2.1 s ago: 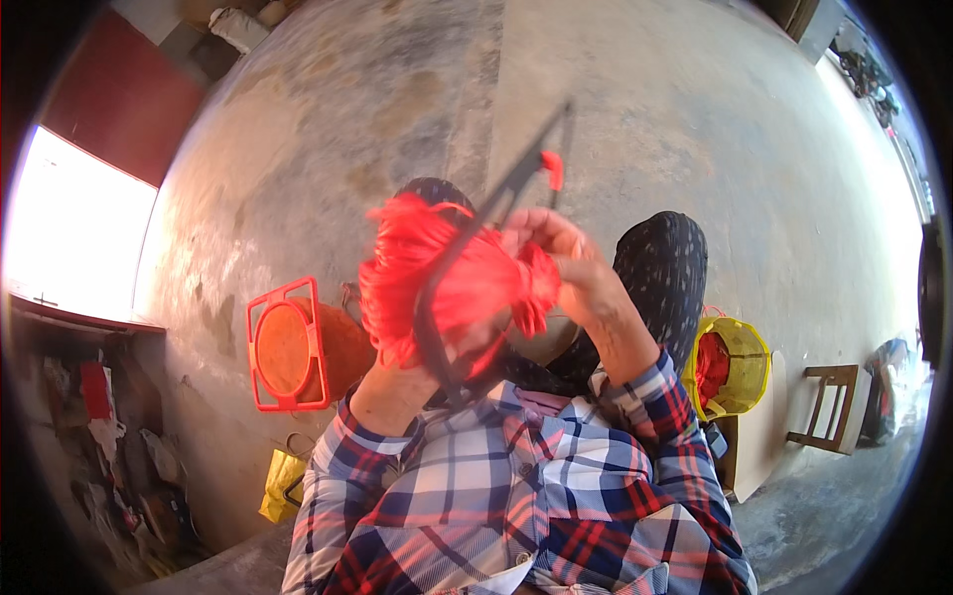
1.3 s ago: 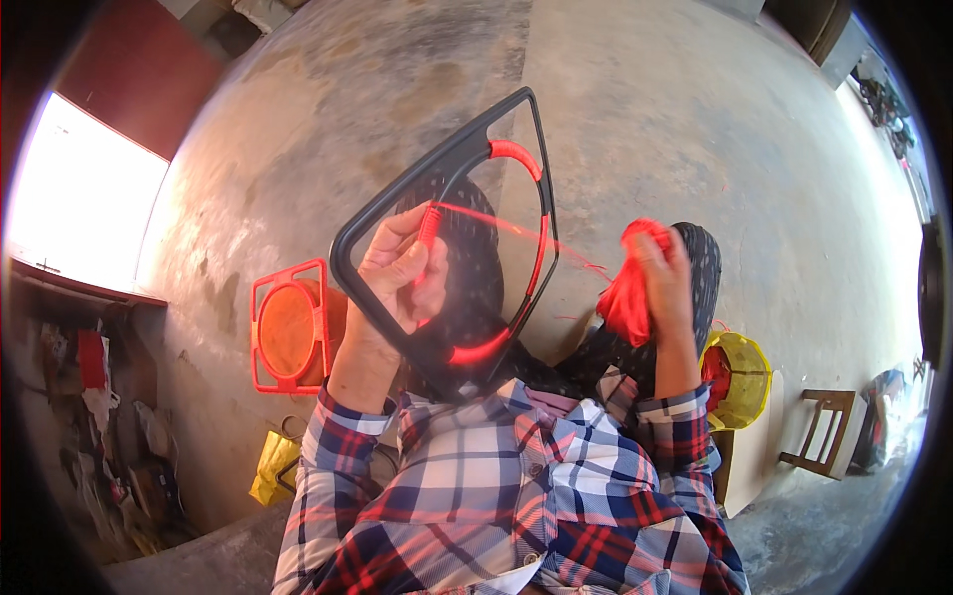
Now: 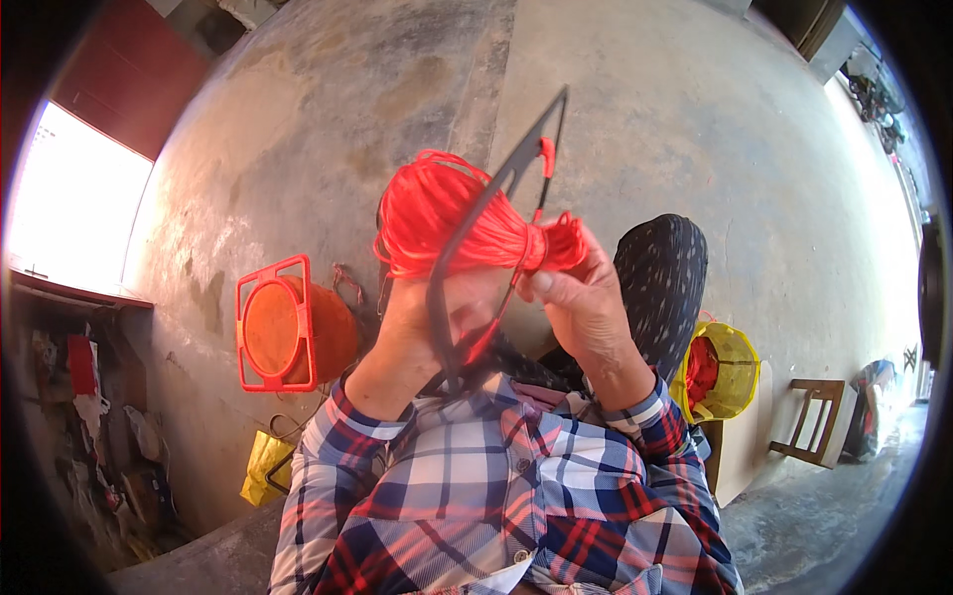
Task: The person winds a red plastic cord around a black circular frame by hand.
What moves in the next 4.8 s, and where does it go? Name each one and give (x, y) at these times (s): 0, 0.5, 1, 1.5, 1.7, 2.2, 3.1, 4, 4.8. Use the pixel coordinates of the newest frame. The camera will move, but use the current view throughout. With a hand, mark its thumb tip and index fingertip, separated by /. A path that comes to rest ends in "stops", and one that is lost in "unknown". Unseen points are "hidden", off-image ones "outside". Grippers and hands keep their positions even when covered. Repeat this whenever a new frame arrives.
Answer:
black frame with circular inner ring: (496, 250) (483, 247) (454, 248) (427, 239) (417, 239) (419, 244) (429, 237) (443, 243) (445, 244)
bundle of red plastic cord: (469, 228) (542, 259) (512, 315) (498, 317) (492, 320) (488, 310) (499, 352) (642, 295) (627, 300)
left hand: (488, 278)/(486, 244) (468, 260)/(477, 202) (427, 256)/(439, 196) (361, 255)/(378, 200) (340, 246)/(360, 222) (323, 260)/(339, 255) (314, 270)/(336, 272) (348, 255)/(379, 206) (375, 227)/(408, 262)
right hand: (536, 284)/(540, 221) (634, 228)/(580, 208) (524, 305)/(509, 280) (514, 336)/(526, 296) (527, 361)/(510, 301) (518, 351)/(487, 325) (538, 296)/(527, 297) (696, 258)/(650, 247) (641, 253)/(611, 263)

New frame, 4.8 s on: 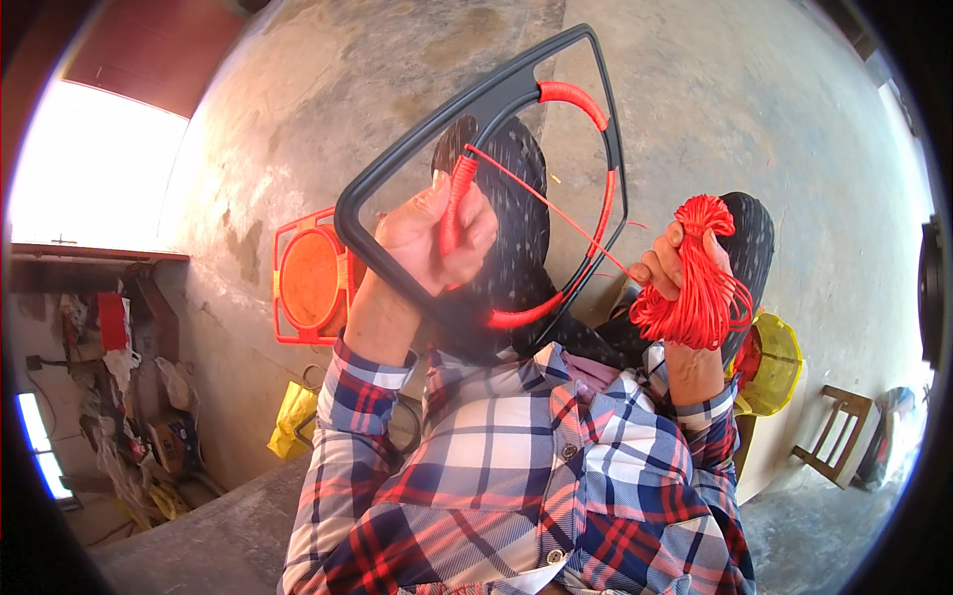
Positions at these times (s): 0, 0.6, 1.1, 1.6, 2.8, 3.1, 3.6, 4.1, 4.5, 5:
black frame with circular inner ring: (509, 196) (521, 199) (514, 200) (518, 200) (568, 205) (640, 265) (527, 205) (519, 201) (535, 203) (635, 275)
bundle of red plastic cord: (695, 280) (682, 283) (673, 288) (674, 287) (593, 227) (589, 184) (492, 198) (771, 214) (582, 242) (575, 276)
left hand: (429, 172)/(466, 213) (442, 172)/(492, 198) (459, 155)/(512, 191) (467, 155)/(503, 194) (518, 215)/(547, 169) (531, 208)/(626, 242) (497, 231)/(503, 185) (464, 220)/(488, 159) (475, 209)/(521, 193) (533, 238)/(592, 239)
right hand: (714, 230)/(684, 237) (703, 244)/(668, 255) (685, 252)/(653, 264) (686, 250)/(650, 258) (612, 188)/(587, 177) (610, 162)/(567, 134) (581, 277)/(568, 205) (793, 188)/(761, 142) (579, 200)/(574, 182) (592, 239)/(537, 201)

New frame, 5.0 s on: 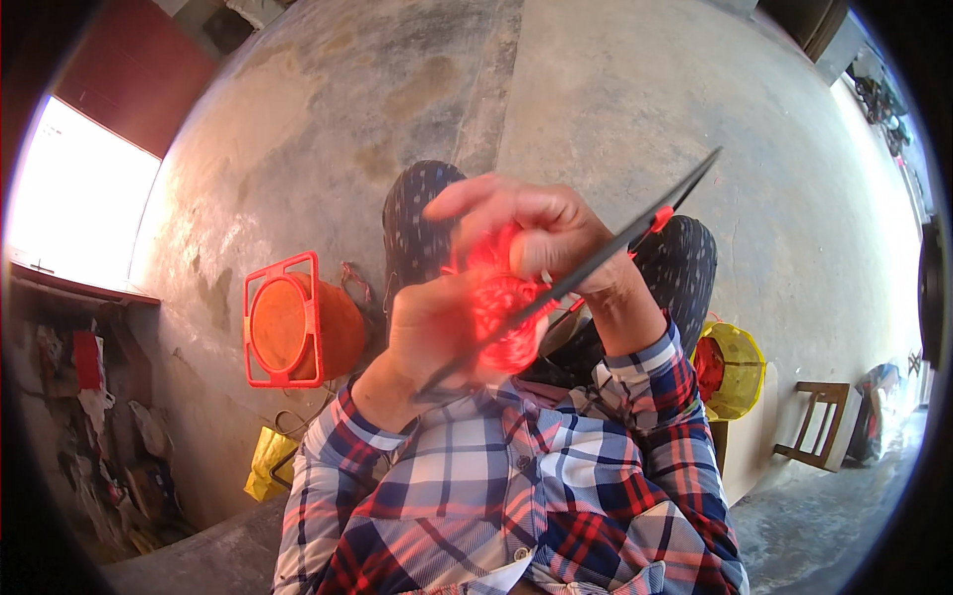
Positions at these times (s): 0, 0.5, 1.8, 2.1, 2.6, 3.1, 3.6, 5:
black frame with circular inner ring: (558, 293) (486, 244) (547, 275) (461, 242) (465, 240) (521, 252) (481, 240) (574, 285)
bundle of red plastic cord: (502, 297) (446, 259) (487, 286) (434, 235) (595, 249) (497, 201) (431, 221) (502, 250)
left hand: (465, 269)/(519, 267) (442, 253)/(456, 217) (442, 261)/(505, 253) (452, 273)/(466, 240) (427, 250)/(440, 209) (457, 254)/(513, 242) (412, 254)/(460, 231) (485, 270)/(548, 259)
right hand: (506, 262)/(464, 237) (514, 273)/(519, 197) (498, 220)/(468, 203) (514, 280)/(497, 216) (619, 214)/(603, 190) (499, 191)/(482, 180) (521, 269)/(502, 232) (525, 218)/(492, 209)

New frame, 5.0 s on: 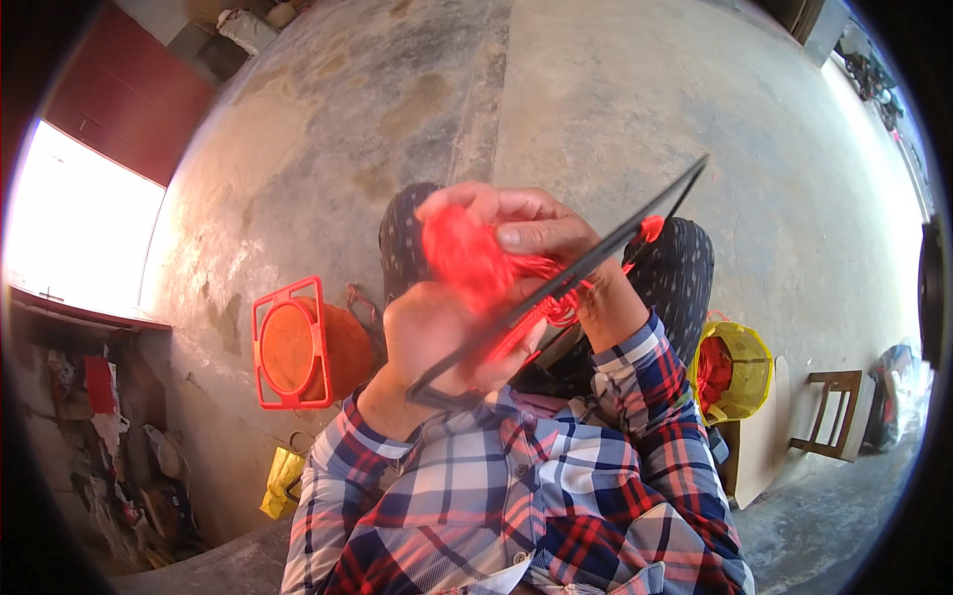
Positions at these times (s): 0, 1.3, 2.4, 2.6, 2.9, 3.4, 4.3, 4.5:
black frame with circular inner ring: (554, 293) (473, 258) (554, 302) (497, 266) (485, 259) (446, 255) (532, 297) (519, 277)
bundle of red plastic cord: (484, 265) (593, 188) (487, 310) (448, 259) (431, 247) (684, 222) (459, 295) (468, 288)
left hand: (466, 285)/(527, 270) (445, 276)/(450, 221) (456, 275)/(518, 274) (410, 273)/(483, 251) (419, 254)/(461, 226) (390, 259)/(417, 217) (425, 276)/(501, 269) (424, 283)/(482, 261)
right hand: (503, 232)/(472, 226) (666, 208)/(645, 162) (491, 264)/(457, 255) (514, 260)/(492, 217) (494, 304)/(485, 238) (709, 174)/(670, 158) (469, 265)/(441, 256) (480, 241)/(458, 213)

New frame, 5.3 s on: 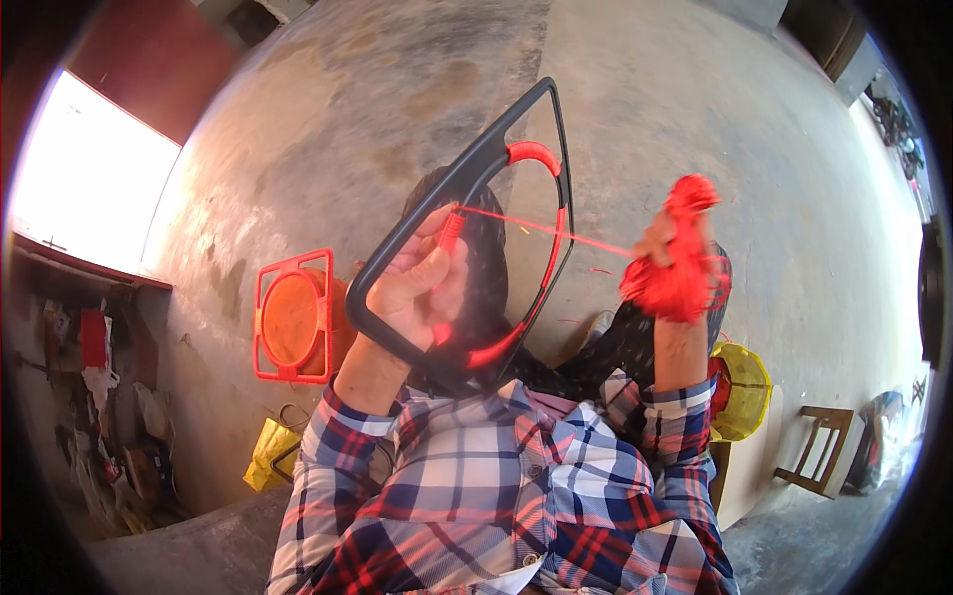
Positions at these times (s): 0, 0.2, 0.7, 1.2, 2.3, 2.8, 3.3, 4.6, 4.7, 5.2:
black frame with circular inner ring: (481, 242) (488, 247) (589, 300) (495, 245) (521, 244) (522, 240) (531, 241) (576, 270) (589, 281) (539, 254)
bundle of red plastic cord: (677, 256) (563, 293) (509, 296) (470, 251) (554, 251) (554, 257) (558, 261) (561, 214) (548, 217) (486, 263)
left hand: (435, 249)/(449, 205) (437, 241)/(467, 220) (480, 249)/(565, 264) (484, 278)/(491, 238) (492, 262)/(499, 214) (495, 258)/(499, 211) (501, 261)/(510, 217) (533, 277)/(566, 258) (513, 258)/(576, 267) (490, 274)/(519, 229)
right hand: (701, 220)/(667, 204) (557, 261)/(553, 253) (538, 250)/(495, 249) (531, 317)/(517, 248) (534, 235)/(531, 214) (527, 240)/(529, 220) (539, 234)/(538, 234) (585, 186)/(535, 185) (587, 193)/(530, 180) (554, 223)/(535, 203)

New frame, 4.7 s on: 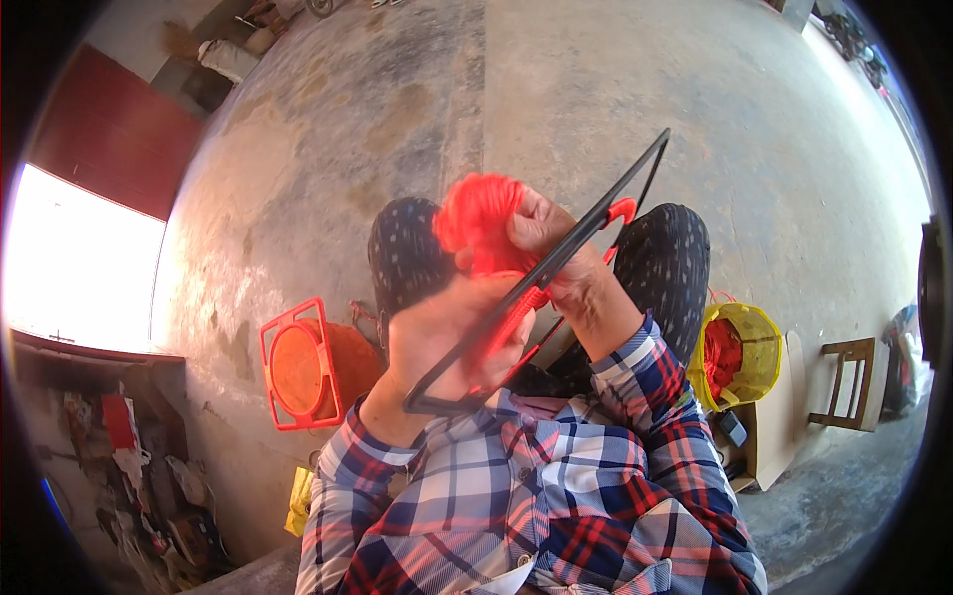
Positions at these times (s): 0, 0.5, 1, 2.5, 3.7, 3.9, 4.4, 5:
black frame with circular inner ring: (539, 283) (492, 266) (452, 261) (470, 257) (542, 289) (474, 259) stops
bundle of red plastic cord: (487, 231) (444, 286) (575, 235) (447, 276) (459, 316) (432, 281) (542, 245) (549, 268)
left hand: (458, 277)/(527, 272) (444, 296)/(472, 246) (445, 293)/(438, 226) (454, 287)/(455, 245) (436, 291)/(501, 284) (428, 304)/(470, 250) (440, 318)/(450, 237) (421, 238)/(464, 242)
right hand: (517, 198)/(466, 199) (502, 233)/(484, 217) (649, 229)/(598, 169) (507, 298)/(501, 239) (469, 273)/(426, 253) (506, 281)/(481, 245) (625, 211)/(604, 176) (580, 212)/(542, 218)

